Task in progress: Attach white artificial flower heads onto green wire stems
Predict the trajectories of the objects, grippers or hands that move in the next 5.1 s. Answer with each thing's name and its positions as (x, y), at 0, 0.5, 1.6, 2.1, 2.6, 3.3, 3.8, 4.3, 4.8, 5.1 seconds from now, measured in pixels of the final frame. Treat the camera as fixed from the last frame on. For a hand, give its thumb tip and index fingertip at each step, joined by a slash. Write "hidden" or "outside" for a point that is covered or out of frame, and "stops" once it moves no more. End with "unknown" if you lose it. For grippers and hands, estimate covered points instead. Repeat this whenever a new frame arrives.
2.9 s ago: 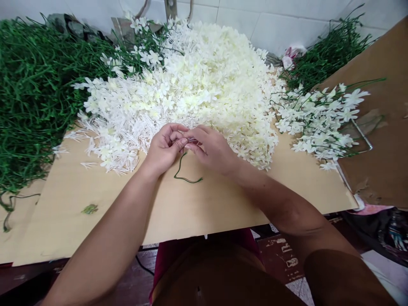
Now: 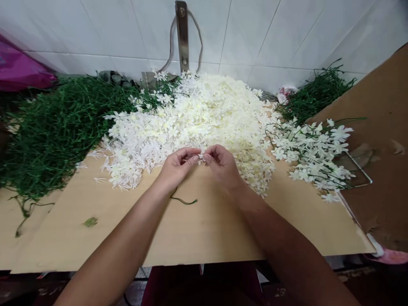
bent green wire stem: (175, 198) (175, 198) (175, 198) (175, 198) (175, 198) (175, 198) (175, 198) (170, 192) (174, 186) (174, 186)
white flower head: (201, 156) (196, 157) (197, 156) (198, 157) (198, 157) (196, 158) (197, 159) (196, 163) (195, 165) (193, 166)
left hand: (204, 157)/(200, 153) (199, 156)/(193, 156) (195, 158)/(191, 159) (197, 161)/(193, 161) (198, 160)/(194, 156) (199, 157)/(192, 157) (190, 162)/(184, 164) (184, 173)/(184, 175) (190, 168)/(189, 167) (190, 168)/(189, 169)
right hand: (201, 154)/(205, 157) (196, 159)/(200, 161) (201, 155)/(202, 160) (201, 158)/(203, 162) (199, 157)/(201, 160) (187, 165)/(198, 155) (195, 160)/(201, 162) (193, 165)/(198, 167) stops

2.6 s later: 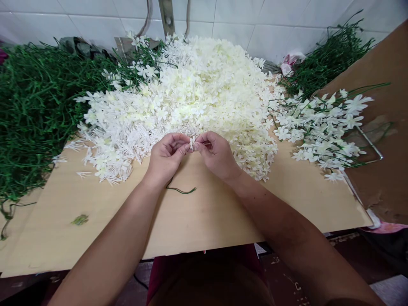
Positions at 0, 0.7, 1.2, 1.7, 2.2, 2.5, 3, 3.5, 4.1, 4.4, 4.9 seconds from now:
bent green wire stem: (171, 188) (171, 188) (171, 188) (161, 185) (163, 179) (164, 180) (166, 180) (165, 180) (160, 181) (165, 181) (170, 179)
white flower head: (193, 142) (191, 143) (192, 145) (191, 150) (190, 152) (188, 153) (185, 155) (186, 153) (186, 149) (186, 149) (181, 156)
left hand: (193, 146)/(188, 141) (193, 142)/(186, 142) (184, 149)/(177, 151) (178, 161)/(179, 163) (185, 156)/(184, 155) (185, 156)/(183, 156) (183, 156)/(182, 159) (185, 157)/(183, 159) (190, 149)/(183, 157) stops
right hand: (193, 143)/(197, 146) (180, 152)/(193, 140) (189, 146)/(196, 148) (187, 152)/(193, 154) (186, 153)/(192, 154) (184, 154)/(193, 154) (176, 156)/(191, 157) (179, 157)/(193, 156) (182, 151)/(192, 152) (181, 152)/(192, 151) (175, 159)/(188, 158)

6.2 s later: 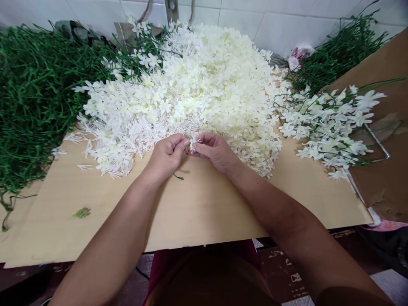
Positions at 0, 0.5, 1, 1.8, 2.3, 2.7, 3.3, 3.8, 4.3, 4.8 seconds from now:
bent green wire stem: (177, 174) (181, 173) (198, 149) (187, 176) (183, 178) stops
white flower head: (193, 143) (193, 147) (218, 138) (208, 204) stops
white flower head: hidden hidden hidden hidden hidden (198, 112) (184, 111) (188, 118) (192, 124) (187, 121)
left hand: (187, 141)/(187, 151) (190, 143)/(187, 154) (201, 152)/(203, 151) (199, 160)/(199, 167) (200, 165)/(198, 168) (200, 159)/(195, 167) (192, 145)/(190, 153) (192, 149)/(189, 157) (171, 131)/(173, 122) (164, 133)/(173, 115)
right hand: (186, 150)/(195, 146) (190, 150)/(198, 149) (217, 139)/(222, 138) (221, 143)/(227, 148) (190, 126)/(183, 129) (194, 118)/(197, 116) (181, 120)/(178, 116) (181, 124)/(170, 122) (188, 128)/(192, 126) (184, 124)/(188, 121)

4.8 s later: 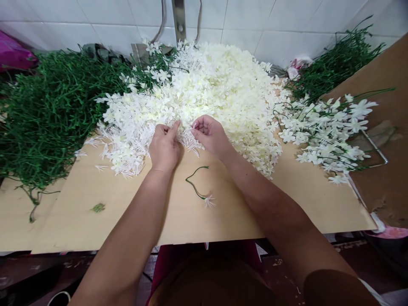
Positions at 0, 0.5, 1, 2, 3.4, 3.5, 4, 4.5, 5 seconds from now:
bent green wire stem: (188, 179) (188, 179) (188, 179) (188, 179) (190, 180) (187, 181) (188, 162) (186, 163) (185, 163)
white flower head: (209, 201) (209, 201) (209, 201) (209, 201) (208, 201) (192, 201) (207, 177) (202, 178) (197, 179)
white flower head: (193, 128) (198, 125) (190, 134) (190, 134) (208, 142) (207, 144) (206, 143) (202, 143) (201, 144)
left hand: (172, 138)/(180, 122) (176, 127)/(177, 128) (186, 134)/(185, 140) (186, 137)/(187, 141) (201, 168)/(197, 169) (200, 164)/(198, 168) (201, 147)/(198, 147) (200, 145)/(197, 149) (199, 144)/(195, 149)
right hand: (190, 130)/(194, 127) (186, 128)/(194, 128) (192, 131)/(193, 134) (189, 132)/(194, 134) (202, 140)/(211, 137) (199, 145)/(208, 140) (203, 140)/(211, 139) (198, 143)/(208, 143) (202, 141)/(207, 143)

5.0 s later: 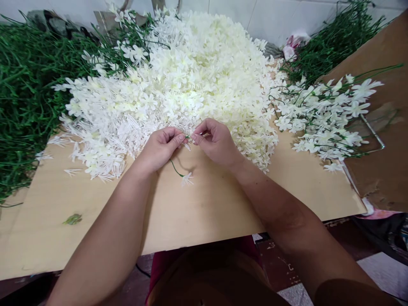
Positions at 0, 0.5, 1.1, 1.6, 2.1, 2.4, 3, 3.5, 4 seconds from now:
white flower head: (187, 179) (179, 180) (179, 179) (180, 180) (168, 180) (173, 184) (179, 179) (187, 179) (195, 170)
right hand: (190, 135)/(197, 136) (184, 140)/(193, 140) (177, 141)/(191, 139) (178, 141)/(191, 138) (185, 141)/(192, 137) (184, 145)/(194, 141) (185, 144)/(193, 141) (183, 145)/(193, 139) (185, 148)/(194, 143)

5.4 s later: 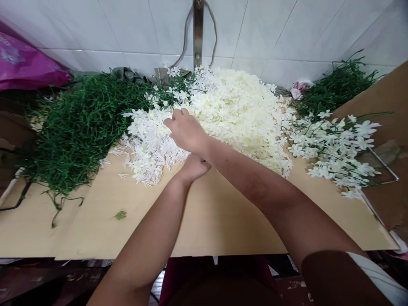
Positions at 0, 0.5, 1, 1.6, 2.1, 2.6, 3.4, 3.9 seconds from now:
bent green wire stem: hidden hidden hidden (212, 159) (201, 150) stops
branched sprig with white flowers: (167, 98) (169, 95) (183, 103) (190, 115) stops
bent green wire stem: hidden hidden hidden (223, 158) (204, 192) (206, 196) (207, 194) (205, 192)
right hand: (176, 129)/(167, 125) (156, 115)/(157, 115) (198, 101)/(192, 96) (231, 160)/(225, 157) (232, 187)/(231, 193) (218, 163)/(218, 166) (217, 156)/(222, 156) (222, 158)/(212, 158)

